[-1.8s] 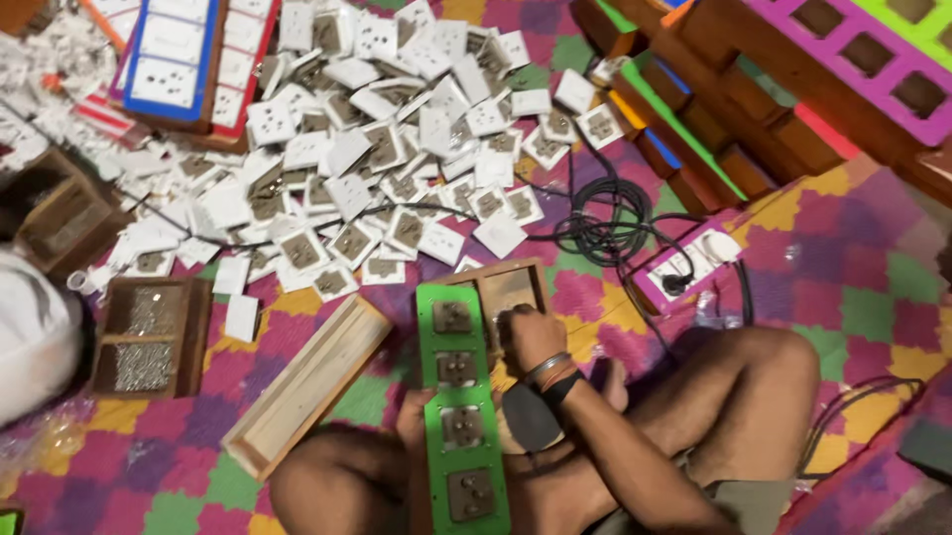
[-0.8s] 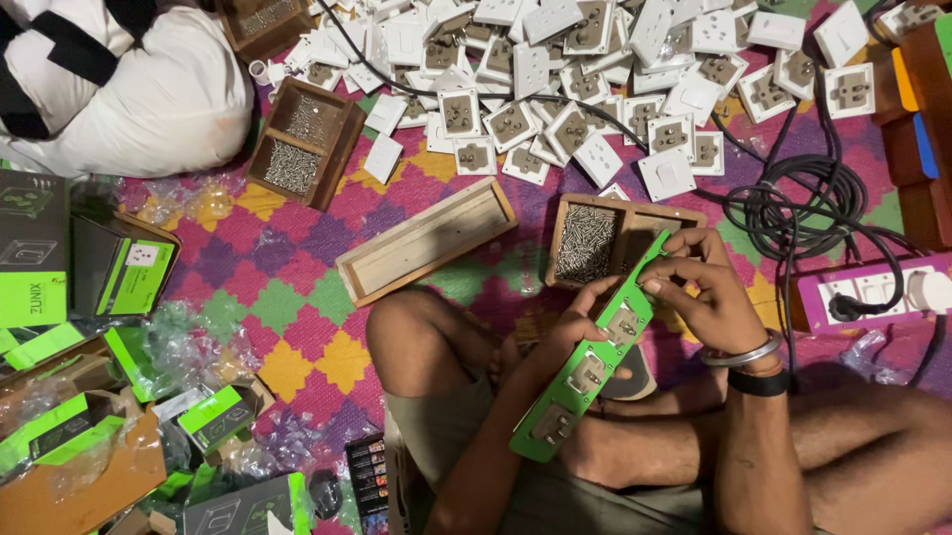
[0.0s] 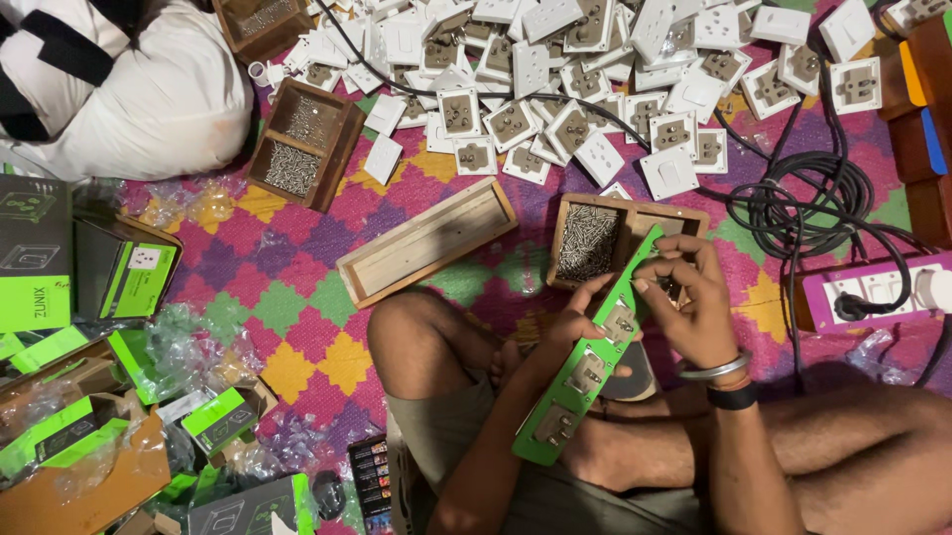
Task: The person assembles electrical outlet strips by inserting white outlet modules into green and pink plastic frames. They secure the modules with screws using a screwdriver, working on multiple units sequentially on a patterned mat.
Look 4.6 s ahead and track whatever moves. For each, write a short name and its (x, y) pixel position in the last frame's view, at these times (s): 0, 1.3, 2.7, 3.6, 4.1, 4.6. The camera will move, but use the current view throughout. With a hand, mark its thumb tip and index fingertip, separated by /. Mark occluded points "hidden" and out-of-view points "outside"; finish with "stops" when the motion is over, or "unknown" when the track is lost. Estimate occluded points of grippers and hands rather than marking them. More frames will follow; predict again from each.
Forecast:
green faceplate with white modules: (592, 345) (575, 363) outside outside stops
long wooden base with pale interior: (427, 241) (427, 241) (401, 1) outside stops
pink four-slot faceplate: outside outside outside outside outside (629, 167)
long orange-brown wooden base: outside outside outside outside outside (581, 201)
left hand: (594, 335)/(616, 278) (590, 294)/(637, 303) (387, 108)/(318, 32) (368, 89)/(346, 58) (481, 187)/(450, 157) (655, 276)/(637, 207)
right hand: (639, 287)/(643, 274) (741, 258)/(738, 257) (634, 239)/(639, 247) outside outside (607, 348)/(669, 301)

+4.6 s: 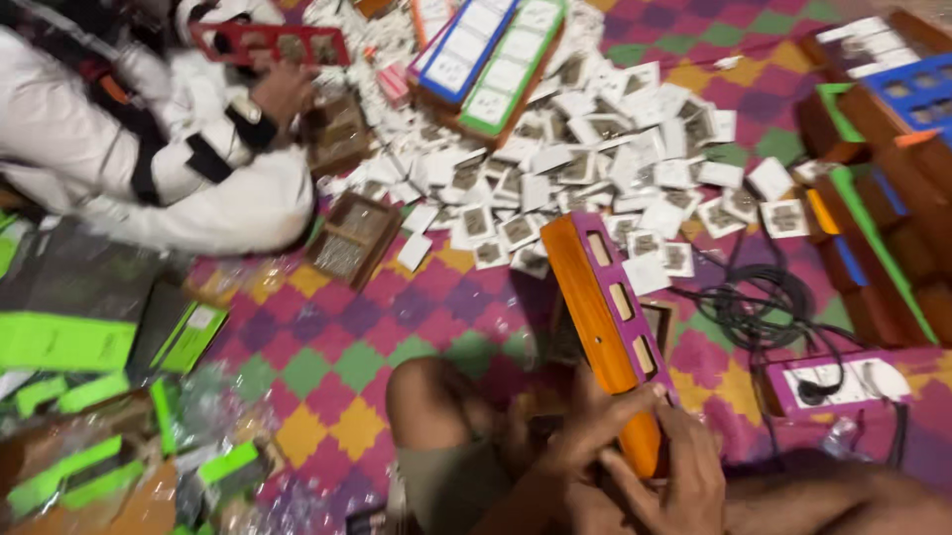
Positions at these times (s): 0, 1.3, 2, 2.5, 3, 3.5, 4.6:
pink four-slot faceplate: (622, 305) (405, 382) (398, 392) (396, 358) (613, 374) (450, 286) (554, 337)
long orange-brown wooden base: (592, 327) (418, 404) (385, 406) stops
left hand: (654, 386)/(633, 336) (400, 417)/(379, 368) (390, 421)/(394, 389) (386, 405)/(367, 345) (531, 361)/(513, 326) (375, 357)/(415, 314) (515, 374)/(520, 333)
right hand: (626, 449)/(668, 404) (598, 428)/(604, 403) (586, 442)/(585, 423) (584, 433)/(581, 415) (722, 399)/(699, 391) (540, 288)/(561, 271) (535, 383)/(545, 375)

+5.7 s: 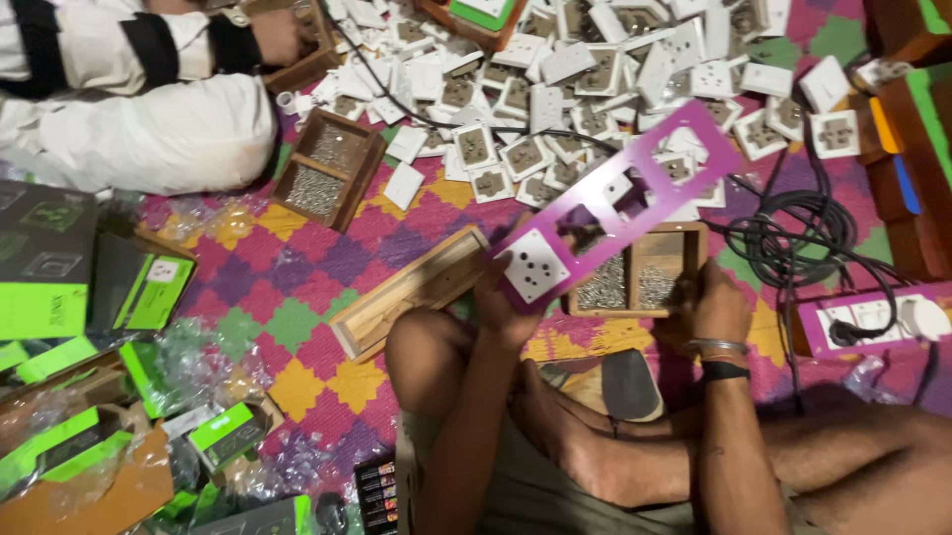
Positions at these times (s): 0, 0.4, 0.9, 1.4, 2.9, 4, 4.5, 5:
pink four-slot faceplate: (617, 205) (626, 236) (617, 227) (614, 227) (632, 234) (599, 228) (619, 229) (620, 221)
white socket module: (531, 267) (555, 278) (555, 270) (556, 269) (565, 275) (548, 273) (565, 272) (550, 276)
left hand: (507, 256)/(526, 227) (531, 261)/(560, 233) (528, 255)/(555, 227) (530, 253)/(556, 227) (551, 266)/(570, 234) (527, 261)/(543, 231) (546, 265)/(563, 237) (526, 266)/(547, 233)
right hand: (687, 282)/(702, 276) (609, 304)/(621, 296) (599, 292)/(606, 290) (591, 296)/(597, 289) (596, 291)/(607, 294) (595, 301)/(593, 290) (563, 308)/(561, 303) (610, 277)/(607, 283)

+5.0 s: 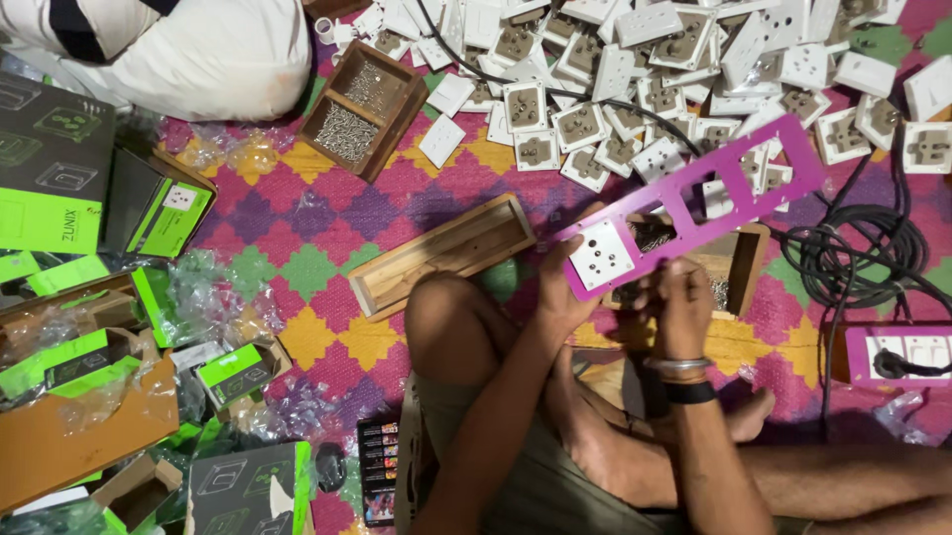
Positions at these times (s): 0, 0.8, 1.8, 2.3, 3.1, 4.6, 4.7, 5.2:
pink four-slot faceplate: (690, 207) (749, 217) (702, 193) (709, 216) (726, 222) (701, 218) (699, 214) (691, 207)
white socket module: (601, 254) (674, 279) (640, 262) (647, 274) (658, 278) (646, 267) (643, 265) (643, 260)
left hand: (579, 241)/(605, 209) (633, 306)/(682, 261) (633, 281)/(634, 236) (641, 291)/(641, 243) (653, 301)/(661, 248) (639, 289)/(642, 246) (638, 286)/(637, 245) (634, 278)/(617, 250)
right hand: (666, 264)/(661, 270) (738, 232)/(734, 249) (689, 297)/(690, 281) (707, 278)/(706, 271) (686, 260)/(680, 257) (715, 275)/(721, 273) (687, 293)/(702, 288) (695, 282)/(702, 280)

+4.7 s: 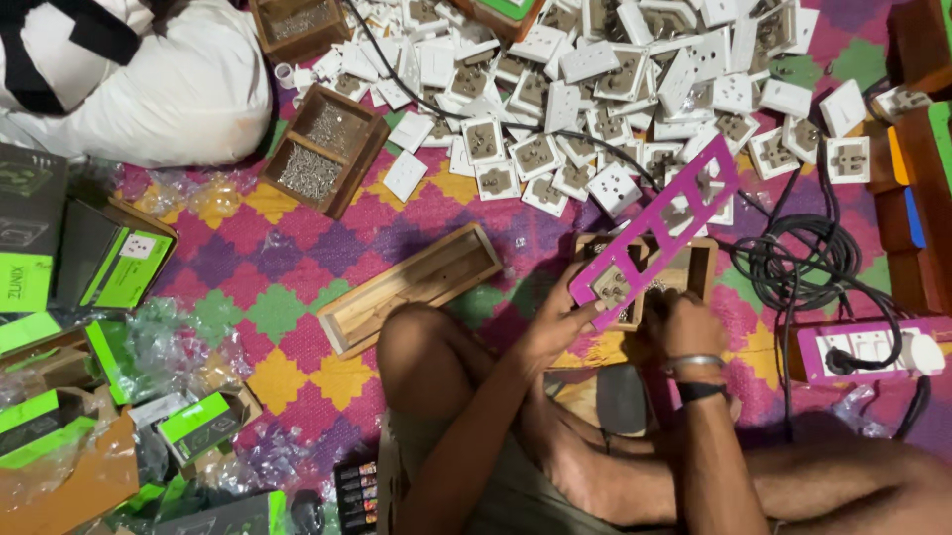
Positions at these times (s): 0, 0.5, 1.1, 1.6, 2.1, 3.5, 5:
pink four-slot faceplate: (654, 232) (647, 227) (656, 218) (658, 217) (659, 219) (624, 183) (629, 263)
white socket module: (610, 285) (609, 281) hidden hidden hidden (551, 275) hidden
left hand: (607, 305)/(602, 266) (602, 299)/(583, 273) (605, 298)/(580, 276) (605, 299)/(584, 275) (598, 302)/(585, 274) (571, 294)/(526, 220) (580, 323)/(556, 236)
right hand: (655, 307)/(668, 301) (661, 296)/(666, 293) (608, 287)/(608, 275) (606, 287)/(611, 277) (611, 276)/(623, 272) (597, 267)/(601, 279) (609, 284)/(579, 242)

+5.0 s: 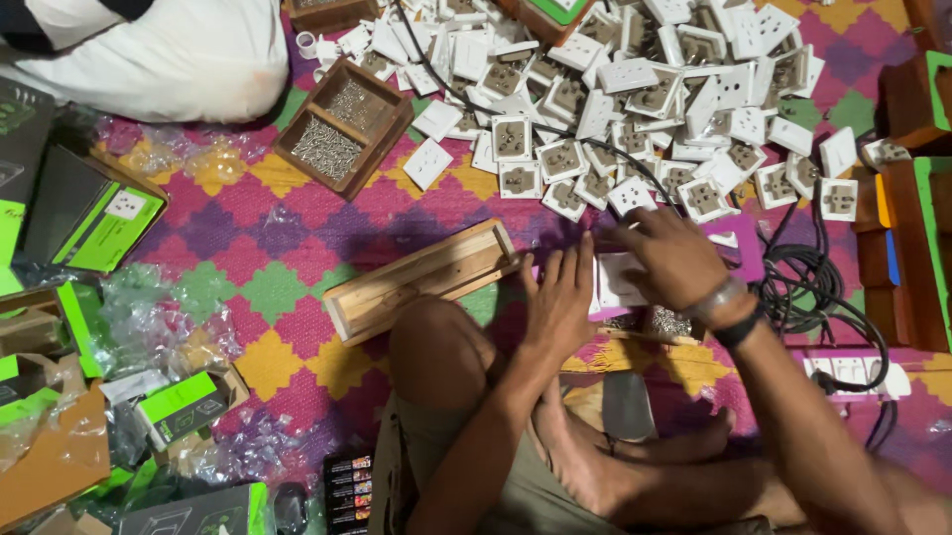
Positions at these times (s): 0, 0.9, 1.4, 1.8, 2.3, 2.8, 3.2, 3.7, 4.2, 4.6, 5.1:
pink four-slot faceplate: (650, 270) (627, 251) (620, 254) (632, 263) (636, 267) (636, 257) (636, 260) (639, 260) (610, 243) (621, 258) (632, 255)
white socket module: hidden (570, 286) (572, 287) (584, 291) (589, 297) (589, 292) (590, 293) (593, 293) (569, 284) (582, 291) (588, 291)
white switch module: (622, 279) (598, 263) (596, 265) (609, 274) (613, 277) (611, 267) (613, 271) (616, 271) (589, 257) (603, 267) (613, 266)
left hand: (594, 325)/(583, 238) (591, 302)/(563, 236) (590, 304)/(558, 239) (588, 306)/(573, 241) (593, 310)/(580, 246) (596, 305)/(574, 241) (596, 304)/(576, 243) (601, 305)/(577, 242) (588, 300)/(547, 234) (580, 300)/(568, 237) (591, 311)/(574, 241)
right hand: (631, 288)/(605, 246) (643, 315)/(648, 311) (617, 313)/(619, 304) (644, 307)/(646, 298) (649, 294)/(644, 288) (645, 283)/(645, 290) (644, 282)/(645, 284) (648, 281)/(659, 283) (606, 306)/(611, 300) (628, 307)/(627, 298) (608, 296)/(620, 295)

